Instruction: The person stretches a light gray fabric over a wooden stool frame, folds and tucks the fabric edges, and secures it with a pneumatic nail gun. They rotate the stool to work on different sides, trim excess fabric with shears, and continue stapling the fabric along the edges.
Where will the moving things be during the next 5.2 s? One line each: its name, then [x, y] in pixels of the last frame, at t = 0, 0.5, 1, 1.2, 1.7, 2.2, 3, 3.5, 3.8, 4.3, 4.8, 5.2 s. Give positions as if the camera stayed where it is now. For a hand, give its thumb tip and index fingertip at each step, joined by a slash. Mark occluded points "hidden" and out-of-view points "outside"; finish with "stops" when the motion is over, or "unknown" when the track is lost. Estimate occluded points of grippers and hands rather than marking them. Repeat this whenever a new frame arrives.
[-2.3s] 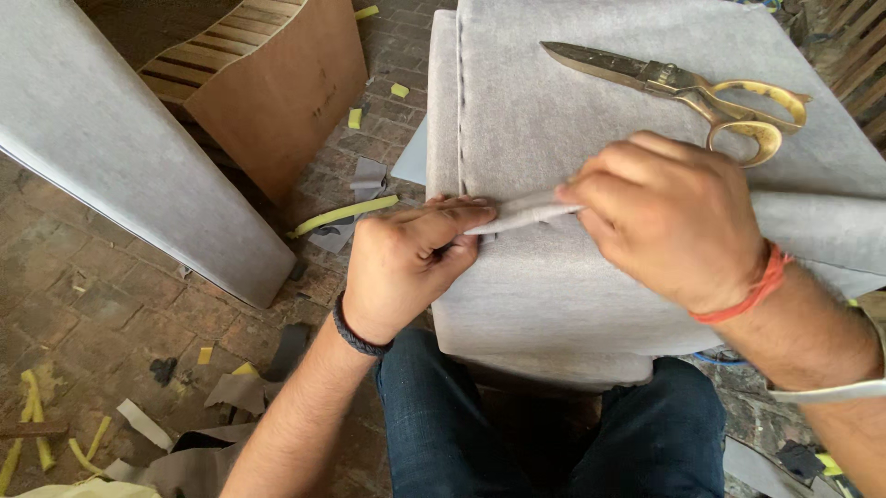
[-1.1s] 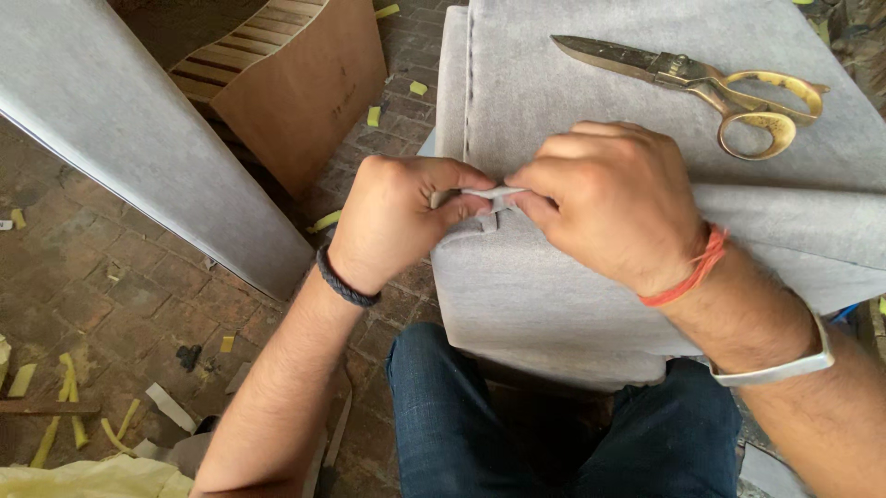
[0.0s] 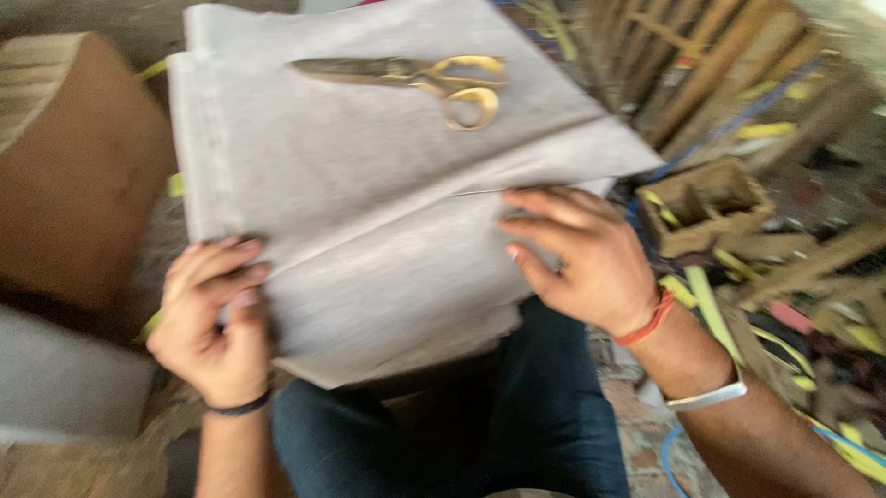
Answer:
stool frame covered in light gray fabric: [388, 187] [384, 181] [380, 175] [356, 169] [365, 165] [357, 166] [365, 170] [378, 176] [395, 179] [369, 187] [366, 180] [347, 179]
blue pneumatic nail gun: hidden outside [709, 145] [401, 70] [259, 126] [263, 133] [296, 90] [353, 70] [349, 116] stops
right hand: [527, 251]/[522, 227] outside [590, 189]/[609, 114] [418, 172]/[425, 110] [353, 187]/[371, 156] [357, 190]/[374, 159] [364, 136]/[335, 75] [386, 131]/[319, 90] [541, 74]/[528, 60] [599, 164]/[534, 158] [573, 200]/[549, 183] [547, 161]/[540, 152]

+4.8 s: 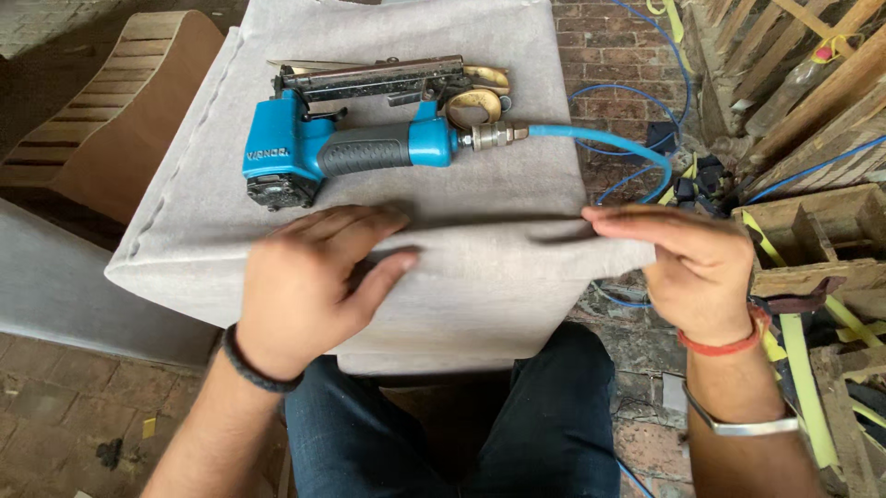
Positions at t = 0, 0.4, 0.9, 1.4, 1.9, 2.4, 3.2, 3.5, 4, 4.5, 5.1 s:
stool frame covered in light gray fabric: [381, 194] [367, 188] [373, 190] [369, 190] [366, 193] [369, 199] [359, 202] [362, 205] [367, 193] stops
blue pneumatic nail gun: [343, 141] [343, 141] [343, 141] [343, 141] [343, 141] [343, 141] [343, 141] [333, 136] outside outside [775, 251]
left hand: [410, 257]/[393, 226] [525, 220]/[488, 210] [519, 196]/[516, 188] [524, 207]/[527, 198] [535, 244]/[543, 230] [539, 297]/[534, 212] [582, 284]/[585, 242] [597, 283]/[615, 230] [624, 320]/[647, 248] [623, 321]/[645, 257] [607, 264]/[605, 214]
right hand: [634, 243]/[602, 220] [610, 189]/[600, 179] [550, 220]/[553, 183] [575, 211]/[570, 186] [585, 240]/[577, 220] [582, 261]/[589, 245] [410, 194]/[384, 102] [414, 166]/[398, 87] [817, 265]/outside [806, 290]/[873, 345] [686, 278]/[698, 255]

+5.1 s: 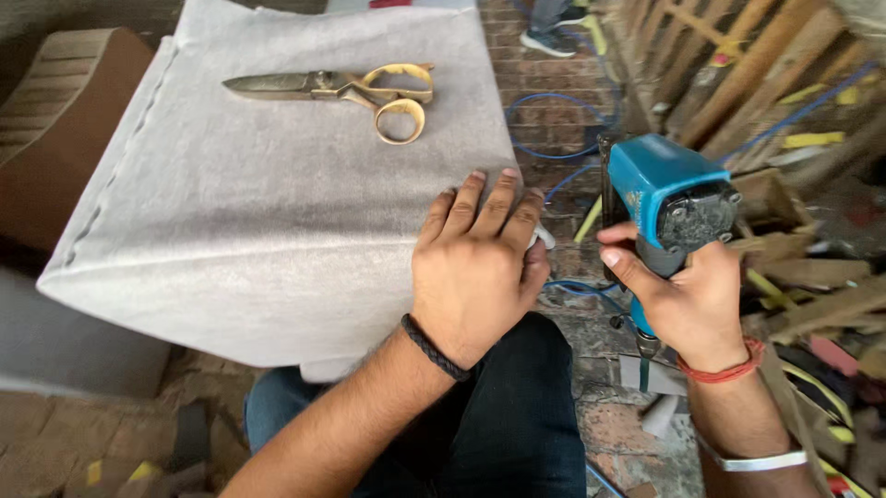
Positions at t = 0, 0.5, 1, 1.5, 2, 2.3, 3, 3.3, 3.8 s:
stool frame covered in light gray fabric: [305, 187] [327, 182] [337, 188] [341, 190] [338, 185] [335, 185] [323, 178] [323, 182] [358, 167]
blue pneumatic nail gun: [664, 221] [553, 201] [532, 220] [564, 259] [579, 269] [580, 260] [598, 265] [543, 318] [587, 239]
left hand: [534, 244]/[528, 199] [490, 239]/[489, 229] [478, 233]/[457, 166] [471, 259]/[458, 189] [473, 270]/[460, 190] [478, 264]/[466, 187] [463, 284]/[441, 200] [77, 217]/[67, 186] [214, 309]/[216, 271]
right hand: [607, 255]/[614, 234] [490, 244]/[504, 208] [486, 264]/[497, 244] [552, 298]/[530, 262] [567, 311]/[528, 282] [571, 299]/[529, 273] [585, 305]/[549, 282] [516, 347]/[519, 335] [572, 260]/[579, 238]

